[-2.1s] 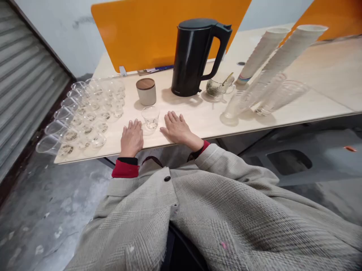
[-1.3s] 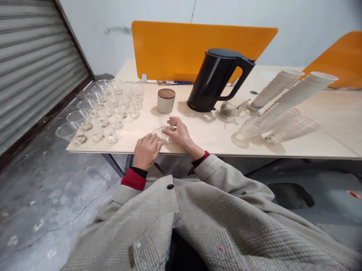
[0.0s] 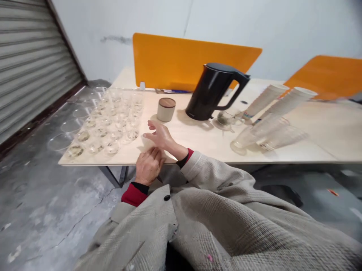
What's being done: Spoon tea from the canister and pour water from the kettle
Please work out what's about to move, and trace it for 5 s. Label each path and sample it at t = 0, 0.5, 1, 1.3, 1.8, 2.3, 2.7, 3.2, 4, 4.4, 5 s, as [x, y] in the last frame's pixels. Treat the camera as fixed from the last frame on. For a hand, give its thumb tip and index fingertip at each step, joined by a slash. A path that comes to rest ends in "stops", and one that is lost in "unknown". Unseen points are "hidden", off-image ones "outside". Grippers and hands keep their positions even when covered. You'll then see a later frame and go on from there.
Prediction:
clear plastic cup: hidden hidden [261, 129] [268, 126] [275, 114] [179, 129] [177, 128] [177, 129] [177, 129] [179, 127] [195, 117]
beige tea canister: [166, 112] [166, 112] [166, 112] [166, 112] [166, 112] [166, 112] [166, 112] [166, 112] [166, 112] [165, 111] [186, 92]
round wooden lid: [167, 102] [167, 102] [167, 102] [167, 102] [167, 102] [167, 102] [167, 102] [167, 102] [167, 102] [165, 101] [190, 81]
left hand: [162, 157]/[162, 151] [161, 153]/[161, 149] [159, 152]/[161, 147] [159, 151]/[161, 146] [160, 152]/[162, 148] [161, 154]/[161, 149] [161, 154]/[161, 150] [164, 141]/[163, 139] [178, 140]/[165, 122] [180, 135]/[170, 121] [177, 139]/[163, 121]
right hand: [142, 134]/[145, 123] [268, 126]/[264, 124] [255, 134]/[251, 136] [258, 133]/[253, 136] [275, 118]/[265, 123] [178, 129]/[177, 133] [174, 131]/[173, 135] [189, 111]/[187, 109] [161, 110]/[163, 92] [160, 111]/[161, 93] [178, 93]/[185, 70]

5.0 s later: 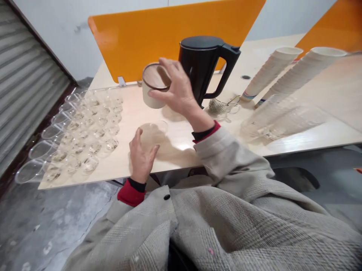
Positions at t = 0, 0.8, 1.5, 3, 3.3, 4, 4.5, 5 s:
beige tea canister: [155, 92] [163, 157] [159, 156] [161, 153] stops
round wooden lid: [156, 77] [166, 146] [161, 149] [200, 137] stops
long golden spoon: [229, 103] [229, 103] [229, 103] [228, 100] [264, 91] [177, 145] [175, 148] [181, 135]
left hand: [159, 145]/[140, 127] [172, 162]/[151, 141] [168, 160]/[150, 141] [169, 161]/[147, 138] [170, 161]/[147, 138] [172, 164]/[148, 140] stops
right hand: [149, 93]/[151, 62] [158, 157]/[162, 131] [150, 157]/[157, 133] [242, 85]/[231, 91] [307, 81]/[289, 93] [192, 146]/[182, 148] [185, 142]/[180, 147] [203, 121]/[199, 128]

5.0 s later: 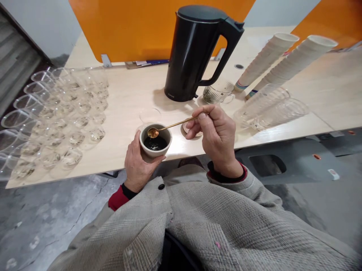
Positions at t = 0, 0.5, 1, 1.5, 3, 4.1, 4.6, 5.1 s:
round wooden lid: [191, 129] [191, 129] [191, 129] [191, 129] [191, 129] [191, 129] [186, 128] [147, 146]
long golden spoon: [175, 124] [179, 101] [165, 110] [158, 112] [168, 100] [219, 90] stops
right hand: [200, 109]/[194, 117] [209, 95]/[197, 99] [180, 110]/[170, 112] [171, 113]/[160, 113] [194, 95]/[187, 99] [225, 91]/[222, 86] [181, 132]/[185, 116] [143, 153]/[140, 127]

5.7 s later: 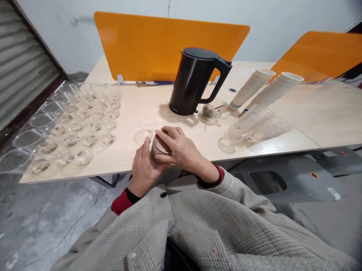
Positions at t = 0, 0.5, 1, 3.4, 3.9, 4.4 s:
clear plastic cup: [148, 128] [148, 128] [150, 128] [156, 131] stops
beige tea canister: [160, 153] [167, 102] [151, 109] stops
round wooden lid: [163, 142] [169, 94] [150, 101] stops
black electric kettle: [191, 81] [191, 81] [191, 81] hidden hidden [207, 103]
left hand: [168, 162]/[149, 138] [146, 136]/[131, 119] [153, 136]/[144, 121] [160, 137]/[152, 122] [161, 138]/[146, 120] [171, 142]/[161, 124]
right hand: [155, 156]/[153, 133] [161, 102]/[166, 84] [146, 110]/[145, 98] unknown

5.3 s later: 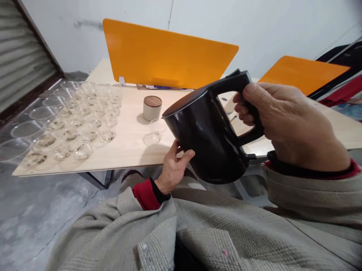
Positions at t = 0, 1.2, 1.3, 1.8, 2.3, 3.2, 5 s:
black electric kettle: [206, 135] [203, 132] [203, 133] [203, 133] [202, 131] [202, 131] [184, 91]
left hand: [196, 148]/[190, 142] [189, 143]/[188, 139] [188, 143]/[188, 139] [188, 142]/[188, 138] [187, 142]/[187, 138] [187, 142]/[187, 138] [143, 138]/[140, 133]
right hand: [240, 88]/[237, 106] [217, 89]/[219, 102] [217, 88]/[218, 102] [212, 89]/[215, 102] [210, 88]/[211, 101] [214, 88]/[215, 100] [224, 74]/[208, 87]

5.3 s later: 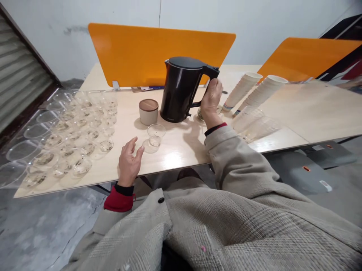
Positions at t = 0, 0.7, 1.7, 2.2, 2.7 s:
left hand: [142, 146]/[137, 138] [150, 148]/[148, 133] [149, 150]/[147, 135] [139, 146]/[139, 133] [146, 148]/[142, 138]
right hand: [216, 76]/[208, 81] [149, 140]/[155, 127] [150, 145]/[156, 132] [163, 143]/[170, 126] [164, 147]/[170, 134]

